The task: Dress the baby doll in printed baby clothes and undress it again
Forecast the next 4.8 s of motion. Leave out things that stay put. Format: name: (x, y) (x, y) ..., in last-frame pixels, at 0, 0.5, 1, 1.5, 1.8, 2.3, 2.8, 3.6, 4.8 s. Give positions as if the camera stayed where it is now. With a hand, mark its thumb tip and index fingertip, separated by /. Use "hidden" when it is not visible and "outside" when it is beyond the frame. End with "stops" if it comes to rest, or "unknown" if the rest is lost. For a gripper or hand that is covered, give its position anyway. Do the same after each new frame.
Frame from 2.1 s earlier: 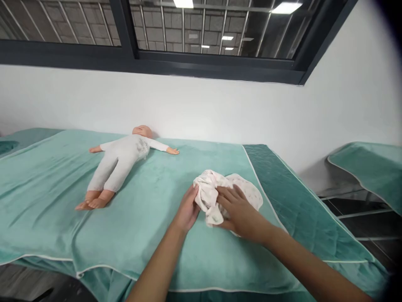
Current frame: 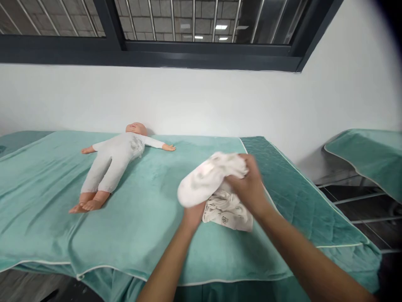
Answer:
white printed baby shirt: (226, 210) (222, 197) (224, 197) (225, 196) (225, 197) (223, 198) (223, 200) (222, 198) (217, 176)
white printed baby pants: (209, 176) (290, 184) (273, 186) (266, 177) (269, 183) (277, 186) (269, 182) (275, 188) (280, 187)
left hand: (209, 189)/(203, 180) (208, 188)/(204, 182) (207, 188)/(204, 183) (210, 187)/(203, 181) (211, 189)/(202, 179) (211, 189)/(202, 180) (213, 197)/(200, 179) (210, 189)/(202, 179) (164, 150)/(177, 144)
right hand: (226, 175)/(233, 160) (291, 175)/(285, 163) (275, 182)/(270, 172) (266, 174)/(265, 164) (269, 180)/(265, 169) (269, 169)/(271, 164) (261, 174)/(263, 173) (259, 169)/(266, 164) (279, 147)/(265, 142)

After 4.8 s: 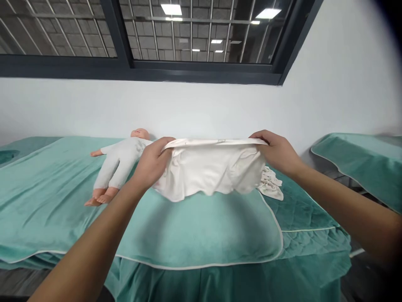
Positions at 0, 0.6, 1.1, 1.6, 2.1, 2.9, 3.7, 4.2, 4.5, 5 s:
white printed baby shirt: (210, 167) (210, 189) (206, 190) (202, 185) (201, 176) (201, 173) (203, 175) (203, 176) (199, 176) (199, 179)
left hand: (170, 147)/(180, 143) (176, 162)/(172, 166) (192, 178)/(195, 173) (191, 166)/(187, 161) (192, 160)/(186, 155) (191, 158)/(185, 153) (191, 160)/(185, 156) (191, 160)/(184, 157) (191, 160)/(186, 156) (191, 161)/(187, 159)
right hand: (258, 145)/(249, 142) (242, 158)/(240, 160) (211, 176)/(212, 170) (208, 169)/(212, 159) (206, 161)/(210, 154) (212, 160)/(213, 150) (215, 164)/(214, 153) (212, 162)/(208, 155) (202, 161)/(200, 157) (197, 162)/(202, 156)

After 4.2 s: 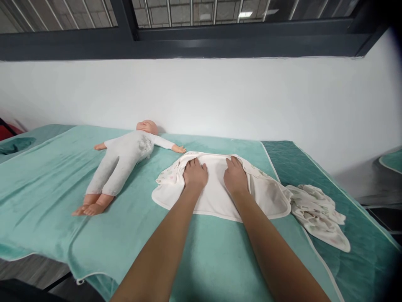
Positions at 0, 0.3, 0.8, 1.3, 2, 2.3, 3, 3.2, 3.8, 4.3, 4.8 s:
white printed baby shirt: (217, 185) (212, 186) (211, 188) (205, 187) (201, 188) (202, 188) (210, 185) (208, 186) (201, 186) stops
left hand: (203, 164)/(195, 158) (203, 164)/(197, 158) (204, 165)/(198, 160) (186, 180)/(193, 171) (150, 168)/(150, 160) (156, 170)/(162, 165) (164, 180)/(168, 179) stops
right hand: (231, 169)/(226, 159) (217, 167)/(215, 160) (210, 166)/(218, 158) (212, 167)/(217, 161) (213, 169)/(208, 166) (213, 169)/(208, 166) (258, 180)/(256, 174) (260, 171)/(259, 174) (251, 176)/(249, 170) (292, 194)/(284, 185) (284, 183)/(287, 194)

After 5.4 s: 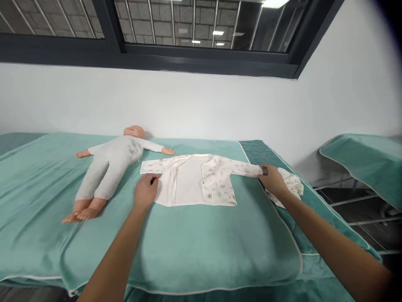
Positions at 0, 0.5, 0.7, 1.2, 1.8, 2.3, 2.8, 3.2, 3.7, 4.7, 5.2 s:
white printed baby shirt: (193, 180) (194, 179) (194, 180) (194, 181) (200, 180) (199, 180) (197, 181) (199, 181) (199, 181) (200, 183) (203, 182)
left hand: (155, 180)/(159, 179) (155, 180)/(159, 179) (155, 180)/(159, 178) (155, 181)/(159, 179) (173, 185)/(178, 180) (239, 198)/(240, 196) (248, 200)/(247, 200) (247, 201)/(245, 203) (245, 197)/(243, 200) (173, 188)/(172, 182) (173, 193)/(176, 189)
right hand: (260, 172)/(260, 166) (259, 170)/(259, 163) (244, 168)/(240, 162) (204, 171)/(206, 170) (233, 165)/(234, 164) (235, 167)/(234, 160) (240, 166)/(238, 161) (243, 167)/(241, 165) (250, 175)/(247, 171) (242, 185)/(237, 181) (177, 162)/(178, 162)

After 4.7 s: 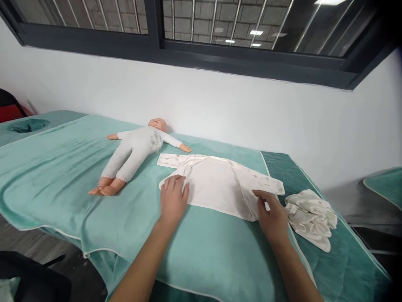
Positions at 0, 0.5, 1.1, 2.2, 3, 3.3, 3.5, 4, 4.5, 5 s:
baby doll with white cloth body: (143, 141) (143, 141) (143, 141) (143, 141) (143, 141) (142, 141) (152, 142) (221, 166) (222, 171) (222, 174)
white printed baby shirt: (212, 185) (216, 185) (222, 186) (213, 187) (200, 187) (200, 187) (200, 187) (200, 187) (247, 194) (193, 186)
left hand: (186, 184)/(186, 178) (185, 189)/(188, 185) (209, 202)/(210, 204) (173, 190)/(168, 182) (122, 148)/(120, 149) (127, 144)/(134, 151) (136, 145)/(143, 148) (216, 175)/(215, 170) (197, 166)/(195, 165) (188, 159)/(187, 163)
right hand: (260, 198)/(253, 192) (193, 160)/(194, 159) (215, 166)/(214, 168) (197, 163)/(194, 161) (167, 134)/(172, 132) (151, 129)/(159, 131) (159, 128)/(168, 131) (226, 144)/(231, 144) (215, 140)/(217, 135) (194, 157)/(194, 153)

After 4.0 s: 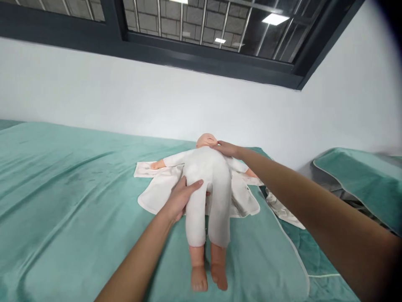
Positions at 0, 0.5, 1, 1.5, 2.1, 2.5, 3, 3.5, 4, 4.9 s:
baby doll with white cloth body: (207, 169) (208, 174) (209, 176) (211, 179) (210, 173) (209, 171) (203, 169) (202, 172) (208, 172) (205, 169)
white printed baby shirt: (179, 189) (237, 191) (180, 193) (181, 194) (181, 191) (180, 189) (235, 198) (246, 200) (229, 200) (230, 195)
left hand: (204, 180)/(201, 174) (182, 172)/(179, 171) (170, 165)/(170, 170) (163, 162)/(161, 168) (168, 169)/(167, 171) (171, 168)/(169, 171) (199, 145)/(194, 151) (215, 152)/(213, 155) (220, 158)/(215, 157) (231, 163)/(232, 159)
right hand: (209, 145)/(213, 144) (198, 142)/(199, 136) (177, 163)/(176, 158) (178, 169)/(186, 167) (216, 147)/(213, 144) (232, 162)/(231, 164) (220, 167)/(218, 158) (219, 170)/(216, 161) (220, 170)/(216, 160) (233, 169)/(228, 173)

